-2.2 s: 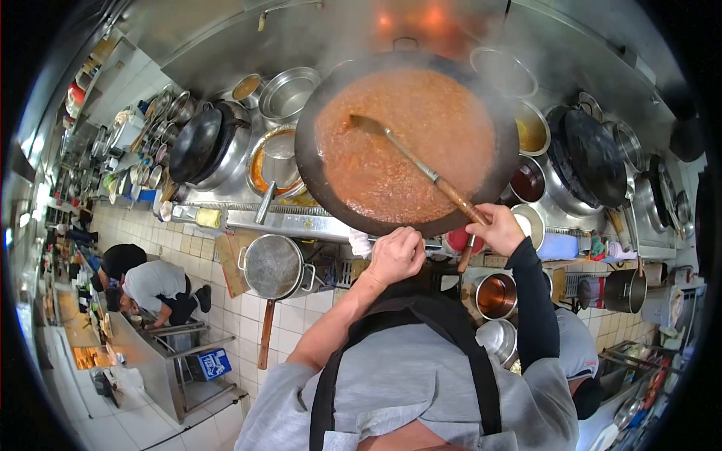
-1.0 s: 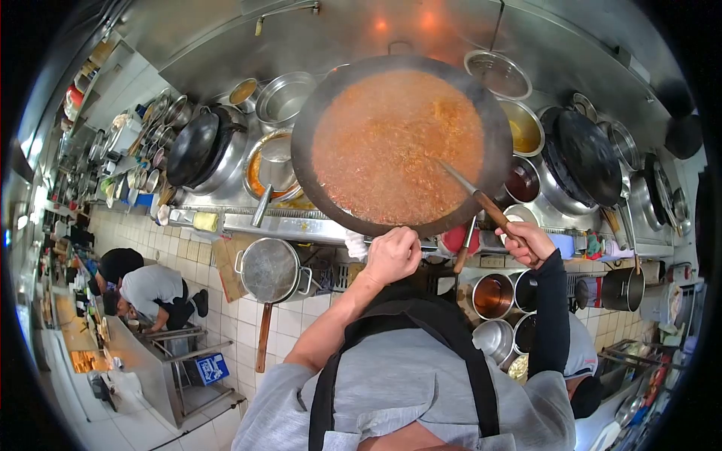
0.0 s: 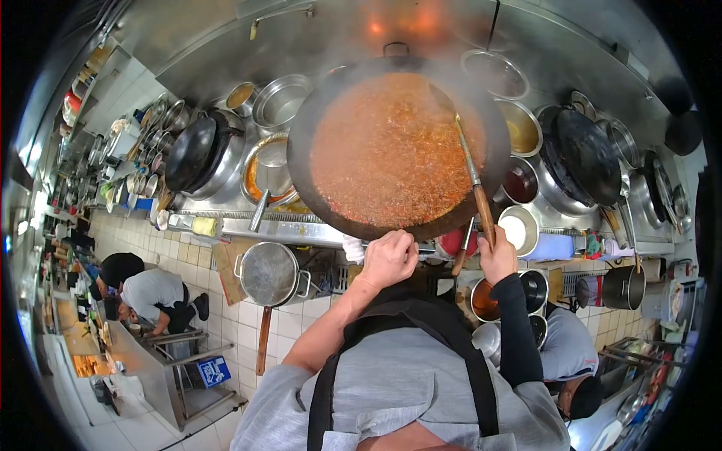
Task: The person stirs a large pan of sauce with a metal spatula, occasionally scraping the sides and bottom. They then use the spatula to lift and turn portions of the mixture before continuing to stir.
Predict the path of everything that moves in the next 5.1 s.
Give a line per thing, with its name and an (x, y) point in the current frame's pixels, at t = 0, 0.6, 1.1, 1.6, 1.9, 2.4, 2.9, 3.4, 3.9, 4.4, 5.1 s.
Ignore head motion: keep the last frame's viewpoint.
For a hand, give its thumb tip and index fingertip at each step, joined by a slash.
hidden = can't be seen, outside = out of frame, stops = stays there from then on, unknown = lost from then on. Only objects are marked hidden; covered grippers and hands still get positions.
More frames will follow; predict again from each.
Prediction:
long metal spatula with wooden handle: (470, 166) (456, 195) (438, 190) (433, 182) (436, 198) (436, 186) (453, 173) (497, 168) (477, 186) (473, 186) (462, 188)
right hand: (482, 240)/(492, 229) (477, 244)/(480, 250) (482, 251)/(470, 249) (466, 262)/(466, 252) (468, 256)/(470, 242) (474, 257)/(476, 242) (490, 257)/(494, 236) (500, 233)/(504, 229) (497, 239)/(492, 240) (506, 246)/(491, 242) (491, 249)/(487, 248)

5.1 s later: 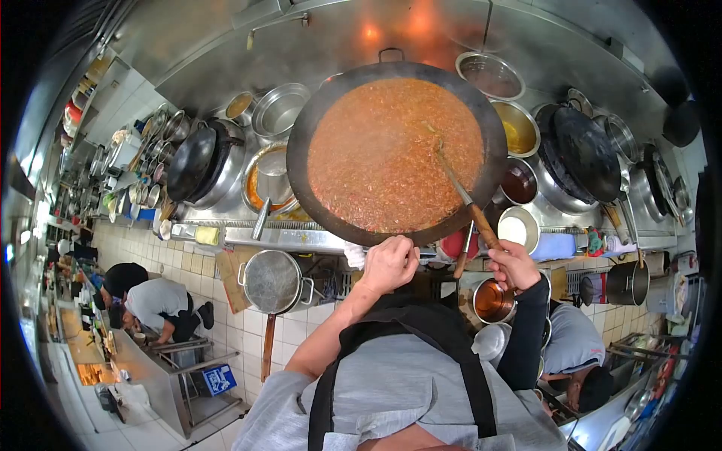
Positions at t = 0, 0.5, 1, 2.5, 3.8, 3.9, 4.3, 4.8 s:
long metal spatula with wooden handle: (460, 191) (459, 184) (455, 188) (446, 184) (459, 171) stops
right hand: (491, 250)/(487, 250) (485, 256)/(483, 255) (483, 256)/(482, 257) (471, 264)/(474, 257) (472, 256)/(483, 253) stops

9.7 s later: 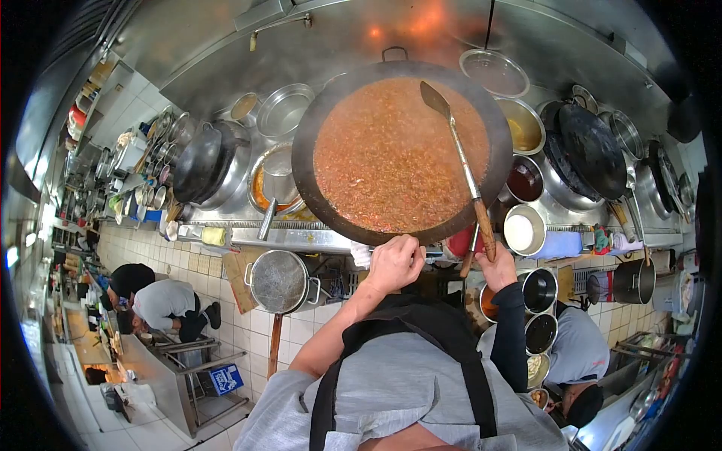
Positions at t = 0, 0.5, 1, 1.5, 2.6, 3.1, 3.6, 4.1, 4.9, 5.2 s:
long metal spatula with wooden handle: (466, 169) (466, 168) (467, 168) (468, 169) (468, 169) (419, 186) (389, 212) (385, 217) (392, 211) (401, 208)
left hand: (421, 249)/(413, 251) (421, 249)/(413, 250) (421, 249)/(413, 251) (417, 251)/(413, 250) (417, 252)/(413, 251) (412, 247)/(410, 240) (403, 244)/(407, 232) (402, 243)/(406, 235) (404, 245)/(404, 234) (410, 248)/(406, 236)

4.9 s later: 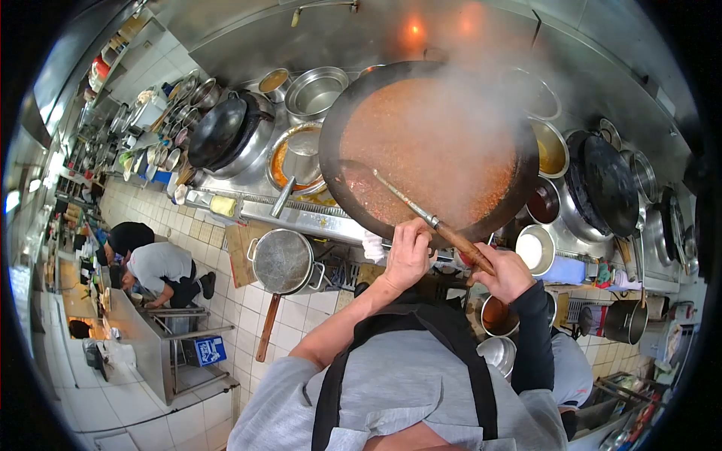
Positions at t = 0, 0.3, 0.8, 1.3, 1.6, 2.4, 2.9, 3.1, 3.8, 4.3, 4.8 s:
long metal spatula with wooden handle: (417, 210) (427, 208) (497, 208) (531, 207) (468, 188) (417, 211) (448, 171) (421, 190) (465, 208) (479, 194) (457, 204)
right hand: (476, 277)/(478, 247) (502, 265)/(495, 232) (581, 274)/(573, 237) (601, 286)/(600, 247) (527, 281)/(531, 250) (485, 276)/(481, 243) (471, 259)/(477, 234) (474, 269)/(475, 241) (546, 251)/(535, 217) (512, 275)/(519, 251) (516, 293)/(520, 262)

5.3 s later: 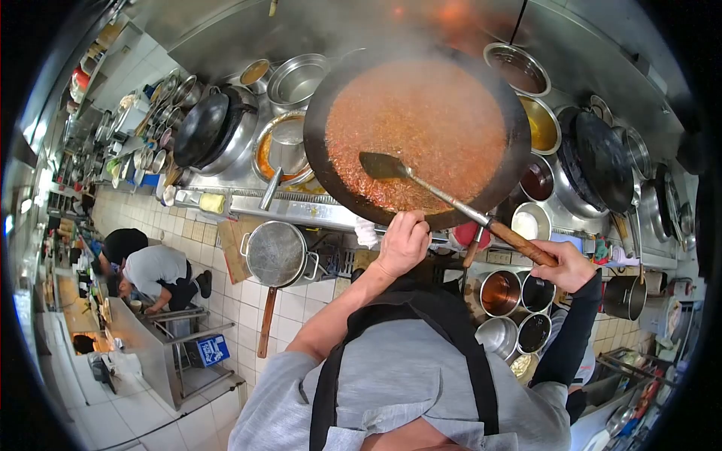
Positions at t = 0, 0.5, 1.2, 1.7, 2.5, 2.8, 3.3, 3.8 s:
long metal spatula with wooden handle: (456, 204) (446, 219) (478, 166) (485, 162) (490, 167) stops
right hand: (531, 275)/(528, 246) (516, 272)/(509, 272) (508, 247)/(516, 227) (487, 253)/(501, 234) (479, 248)/(489, 247) stops

